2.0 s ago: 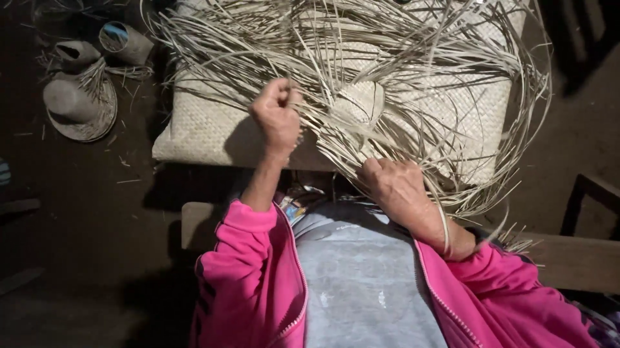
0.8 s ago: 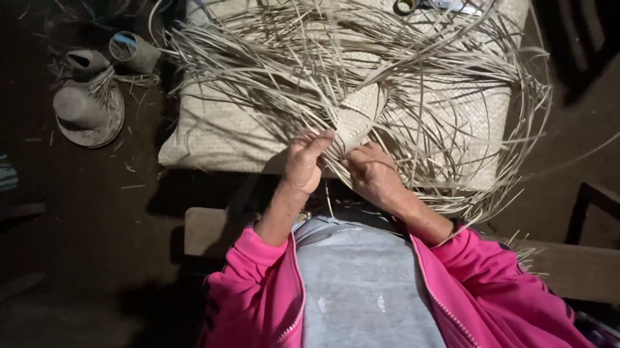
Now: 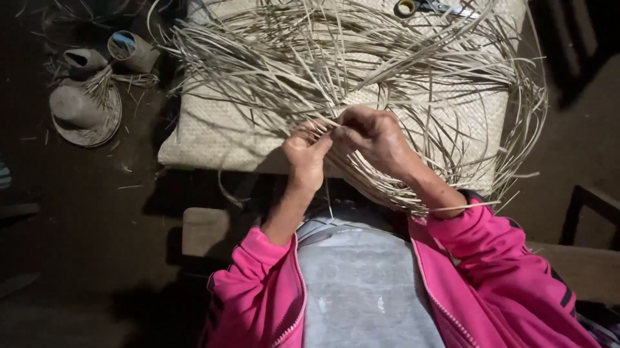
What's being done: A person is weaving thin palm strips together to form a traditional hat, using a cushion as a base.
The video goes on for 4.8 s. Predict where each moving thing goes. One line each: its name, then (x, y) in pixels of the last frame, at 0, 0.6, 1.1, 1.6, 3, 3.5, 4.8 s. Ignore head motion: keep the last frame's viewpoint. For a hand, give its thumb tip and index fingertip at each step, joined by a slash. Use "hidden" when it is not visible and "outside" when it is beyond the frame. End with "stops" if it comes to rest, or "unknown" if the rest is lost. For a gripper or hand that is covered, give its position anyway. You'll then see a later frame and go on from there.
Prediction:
partly woven palm hat with loose strips: (358, 104) (361, 119) (362, 120) (360, 125) (363, 125) (362, 113) (362, 110)
left hand: (342, 127)/(335, 134) (340, 129)/(332, 139) (311, 144)/(314, 156) (323, 150)/(317, 152) (332, 159)/(329, 161) (324, 165)/(331, 161) (327, 151)/(326, 149)
right hand: (336, 132)/(334, 128) (291, 223)/(273, 199) (338, 156)/(350, 173) (338, 162)/(346, 178) (394, 147)/(431, 90) (316, 166)/(318, 154) (332, 161)/(329, 155)

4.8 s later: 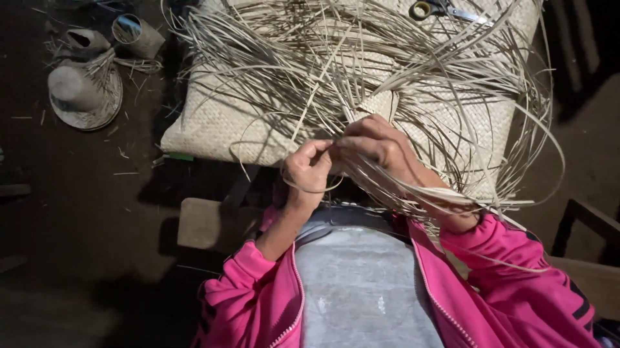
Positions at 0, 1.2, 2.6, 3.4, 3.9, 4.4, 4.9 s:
partly woven palm hat with loose strips: (374, 107) (375, 112) (375, 110) (376, 111) (377, 116) (378, 110) (378, 119)
left hand: (334, 147)/(334, 145) (335, 147)/(344, 147) (336, 145)/(343, 148) (333, 142)/(341, 148) (350, 147)/(349, 148) (352, 147)/(349, 146) (352, 148)/(349, 160)
right hand: (342, 156)/(339, 150) (343, 151)/(346, 149) (353, 151)/(348, 151) (351, 156)/(350, 149) (353, 168)/(359, 157) (352, 146)/(350, 136) (364, 163)/(363, 155)

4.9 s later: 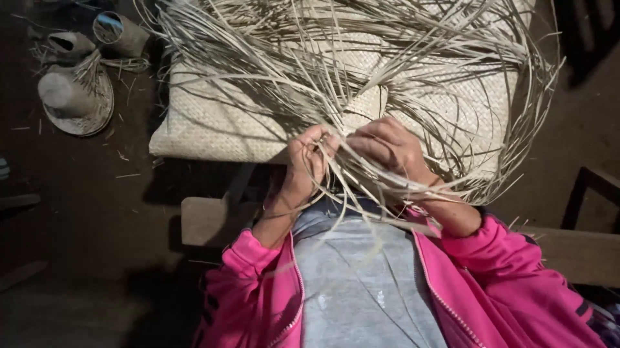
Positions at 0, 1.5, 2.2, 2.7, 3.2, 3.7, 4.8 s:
left hand: (338, 141)/(337, 154) (312, 118)/(318, 124) (335, 124)/(334, 128) (329, 115)/(332, 115) (332, 116)/(335, 114) (333, 121)/(334, 120) (327, 132)/(316, 151)
right hand: (348, 158)/(347, 149) (419, 103)/(416, 109) (351, 175)/(358, 147) (379, 165)/(384, 152) (379, 168)/(391, 156) (364, 166)/(379, 146) (344, 166)/(347, 176)

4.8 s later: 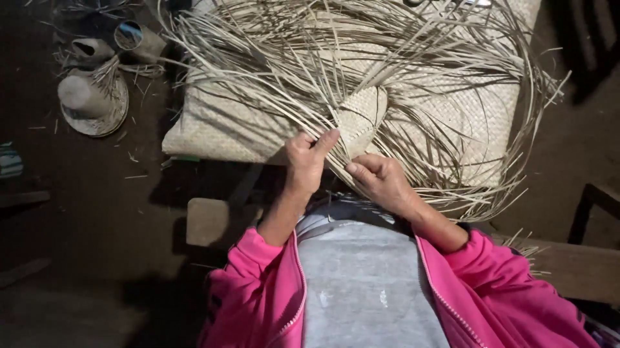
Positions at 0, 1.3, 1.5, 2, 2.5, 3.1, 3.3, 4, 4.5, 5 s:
partly woven palm hat with loose strips: (359, 119) (366, 102) (366, 110) (367, 109) (364, 110) (360, 110) (362, 110) (365, 114) (369, 101) (368, 96)
left hand: (334, 136)/(322, 154) (333, 122)/(327, 134) (339, 119)/(328, 131) (335, 116)/(331, 129) (326, 160)/(326, 156) (324, 139)/(321, 140) (324, 139)/(321, 141) (334, 141)/(330, 145) (328, 146)/(327, 149) (329, 144)/(327, 145)
right hand: (349, 169)/(351, 179) (319, 143)/(318, 134) (283, 205)/(280, 198) (342, 150)/(353, 162) (341, 146)/(348, 158) (336, 141)/(339, 152) (337, 146)/(342, 154) (354, 182)/(350, 156) (338, 148)/(337, 134) (333, 134)/(327, 135)

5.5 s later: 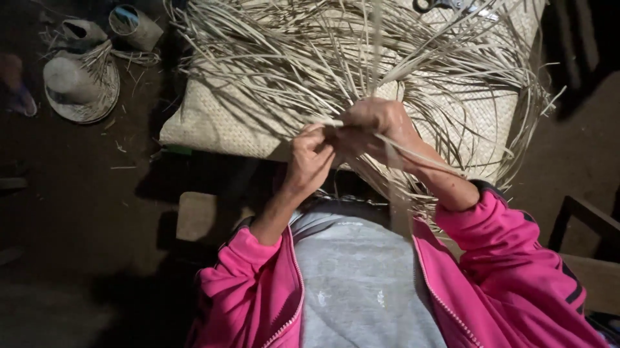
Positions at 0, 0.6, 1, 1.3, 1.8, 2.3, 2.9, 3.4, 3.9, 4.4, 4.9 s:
left hand: (329, 145)/(337, 146) (340, 139)/(341, 137) (342, 141)/(337, 147) (348, 132)/(349, 137) (337, 134)/(341, 134) (348, 137)/(340, 135) (329, 142)/(341, 131) (343, 141)/(342, 144) (349, 140)/(351, 138) (351, 134)/(353, 135) (349, 127)/(352, 134)
right hand: (343, 132)/(343, 130) (352, 137)/(345, 134) (349, 142)/(350, 134) (354, 155)/(351, 148) (349, 160)/(348, 143) (339, 135)/(341, 132) (355, 155)/(354, 144) (347, 141)/(347, 127) (361, 143)/(358, 142) (355, 140)/(355, 134) (363, 137)/(358, 139)

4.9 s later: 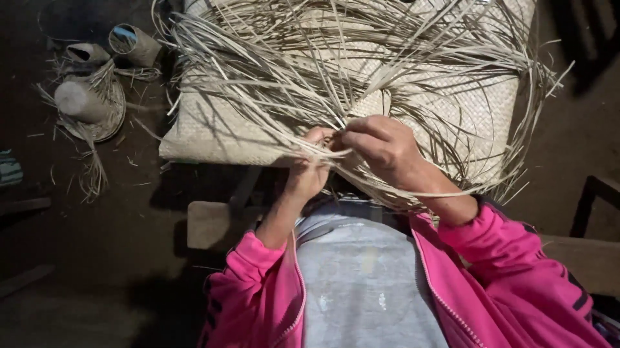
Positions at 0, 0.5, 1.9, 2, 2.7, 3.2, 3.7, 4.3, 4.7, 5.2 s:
partly woven palm hat with loose strips: (368, 107) (366, 108) (369, 108) (368, 109) (361, 121) (358, 124) (374, 115) (383, 104) (375, 102) (365, 111)
left hand: (336, 130)/(340, 136) (339, 140)/(334, 129) (331, 129)/(327, 137) (332, 128)/(326, 139) (338, 131)/(333, 143) (231, 83)/(239, 96) (363, 134)/(352, 146) (362, 111)/(351, 109) (357, 107)/(343, 114) (352, 122)/(338, 137)
right hand: (345, 141)/(341, 144) (346, 146)/(346, 142) (323, 157)/(332, 147) (335, 156)/(340, 146) (348, 217)/(360, 182) (359, 171)/(372, 175) (359, 166)/(364, 174) (377, 158)/(378, 161) (441, 163)/(437, 151) (405, 110)/(418, 114)

